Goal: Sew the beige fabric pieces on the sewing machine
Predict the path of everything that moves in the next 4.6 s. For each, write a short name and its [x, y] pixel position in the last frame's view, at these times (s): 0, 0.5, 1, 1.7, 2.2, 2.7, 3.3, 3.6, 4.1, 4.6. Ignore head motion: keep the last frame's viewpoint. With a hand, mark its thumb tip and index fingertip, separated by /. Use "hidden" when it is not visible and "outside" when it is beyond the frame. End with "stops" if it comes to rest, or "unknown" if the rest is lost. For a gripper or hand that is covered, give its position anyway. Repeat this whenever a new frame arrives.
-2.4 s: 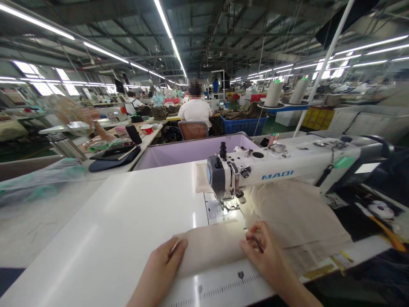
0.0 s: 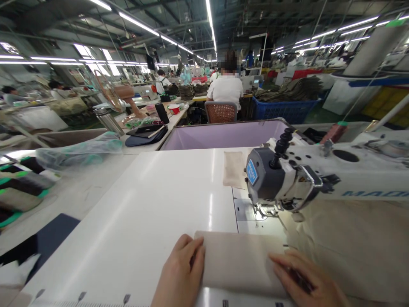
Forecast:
beige fabric piece: [239, 263] [237, 261] [239, 257] [239, 215] [240, 212] [243, 212] [242, 207] [240, 195] [228, 191] [222, 227]
small dark thread snips: hidden [295, 274] [278, 275] [270, 256] [263, 247] [263, 247] [265, 247] [264, 237] [270, 246] [269, 255]
left hand: [203, 244]/[209, 244] [202, 243]/[208, 243] [205, 252]/[222, 240] [247, 220]/[243, 199] [249, 205]/[250, 196] [250, 204]/[251, 196] [256, 246]/[265, 242] [252, 227]/[261, 225] [252, 228]/[256, 220] [259, 258]/[273, 251]

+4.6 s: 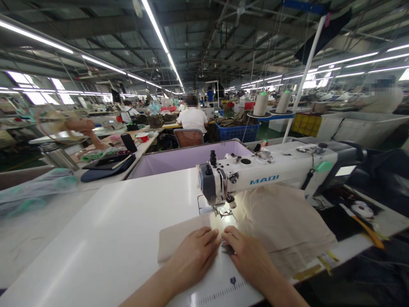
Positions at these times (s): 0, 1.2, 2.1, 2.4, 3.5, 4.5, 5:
beige fabric piece: [189, 236] [184, 217] [186, 245] [186, 238] [188, 231] [186, 210] [186, 209]
small dark thread snips: [228, 249] [229, 238] [228, 262] [228, 253] [229, 250] [226, 240] [226, 241]
left hand: [217, 250]/[228, 242] [204, 215]/[214, 216] [206, 241]/[214, 234] [217, 237]/[223, 223] [216, 243]/[224, 230] [211, 224]/[218, 218] [211, 224]/[219, 217]
right hand: [235, 249]/[223, 243] [232, 241]/[224, 234] [234, 264]/[222, 258] [234, 254]/[222, 249] [233, 250]/[221, 244] [230, 240]/[218, 233] [231, 244]/[218, 233]

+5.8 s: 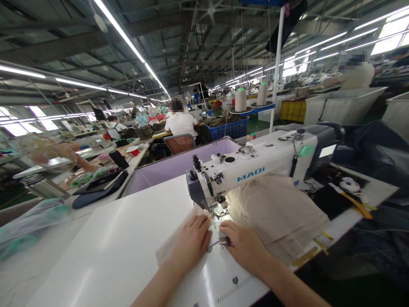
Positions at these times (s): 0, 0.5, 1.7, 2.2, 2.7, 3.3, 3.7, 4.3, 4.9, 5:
beige fabric piece: [181, 237] [217, 267] [205, 227] [198, 243] [175, 181] hidden hidden hidden hidden hidden
beige fabric piece: hidden hidden hidden [281, 210] [277, 213] [268, 223] [258, 267] [211, 295] [214, 264] [215, 266]
small dark thread snips: [226, 241] [227, 254] [223, 239] [260, 225] [256, 219] [260, 212] outside [241, 286] [248, 262] [250, 261]
folded beige fabric piece: [191, 184] [191, 184] [191, 184] [191, 184] [189, 165] hidden hidden hidden hidden hidden
left hand: [210, 233]/[214, 224] [213, 250]/[222, 243] [220, 247]/[218, 225] [210, 277]/[209, 241] [190, 224]/[197, 209] [211, 249]/[224, 233] [225, 267]/[237, 255] outside/[196, 306] [186, 269]/[190, 272] [184, 272]/[188, 267]
right hand: [230, 242]/[219, 236] [235, 256]/[220, 247] [229, 239]/[217, 233] [257, 226]/[249, 218] [259, 221]/[251, 220] [255, 213]/[254, 217] outside outside/[232, 295] [237, 259]/[239, 255] [237, 263]/[238, 262]

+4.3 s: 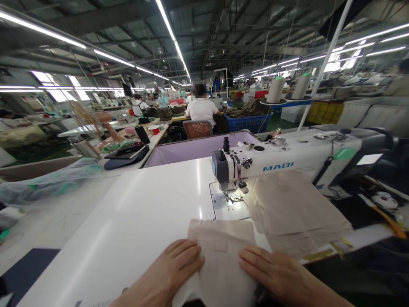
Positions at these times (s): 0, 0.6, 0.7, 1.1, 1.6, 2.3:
beige fabric piece: [221, 258] [225, 237] [225, 239] [224, 243] [225, 248] [224, 249]
small dark thread snips: [250, 259] [257, 243] [259, 242] [260, 243] [265, 249] [266, 245]
left hand: [192, 283]/[209, 263] [200, 234]/[203, 238] [198, 236]/[201, 233] [193, 243]/[194, 229] [196, 248]/[201, 242] [192, 249]/[199, 241]
right hand: [257, 279]/[240, 264] [247, 238]/[249, 236] [246, 241]/[247, 241] [247, 241]/[243, 235] [249, 245]/[246, 239] [248, 243]/[248, 239]

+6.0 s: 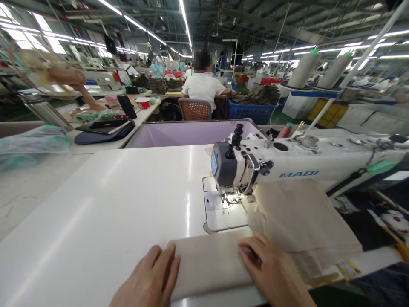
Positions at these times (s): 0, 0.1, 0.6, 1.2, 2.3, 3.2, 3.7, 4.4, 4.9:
beige fabric piece: [210, 263] [212, 262] [218, 253] [216, 252] [213, 253] [211, 203] [212, 201] [212, 200] [209, 195]
small dark thread snips: [252, 254] [252, 255] [264, 249] [265, 248] [256, 250] [235, 242] [229, 236] [228, 231] [229, 231]
left hand: [161, 270]/[177, 253] [167, 265]/[180, 247] [175, 253]/[197, 242] [176, 255]/[199, 243] [188, 261]/[198, 244] [207, 193]/[214, 183] [215, 194]/[218, 185] [215, 192]/[216, 189] [221, 227]/[231, 220]
right hand: [245, 250]/[241, 252] [251, 252]/[243, 250] [256, 241]/[249, 238] [251, 242]/[246, 232] [244, 249]/[236, 244] [234, 236]/[227, 233] [232, 234]/[222, 223] [230, 229]/[224, 227] [232, 230]/[223, 222]

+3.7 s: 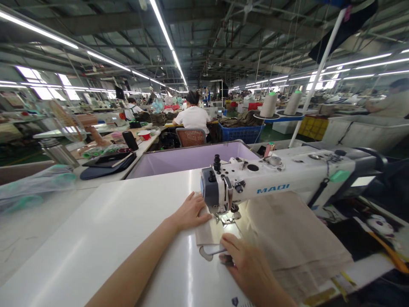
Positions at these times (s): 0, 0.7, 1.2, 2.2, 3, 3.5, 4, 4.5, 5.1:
beige fabric piece: [208, 224] [208, 223] [205, 218] [185, 230] [188, 237] [187, 221] [186, 223] [187, 263] [202, 254]
small dark thread snips: [227, 260] [225, 254] [226, 255] [232, 256] [228, 249] [227, 245] [227, 250] [233, 246] [230, 278]
left hand: [211, 216]/[214, 207] [211, 215]/[212, 211] [216, 249]/[226, 242] [215, 254]/[218, 245] [219, 253]/[221, 245] [214, 231]/[218, 225] [213, 230]/[219, 222] [200, 239]/[211, 235] [180, 245]/[181, 248]
right hand: [230, 257]/[219, 246] [227, 252]/[221, 250] [229, 253]/[220, 245] [234, 257]/[220, 241] [230, 250]/[220, 242] [230, 246]/[222, 242] [231, 254]/[222, 245] [235, 247]/[227, 242] [242, 285]/[222, 271]

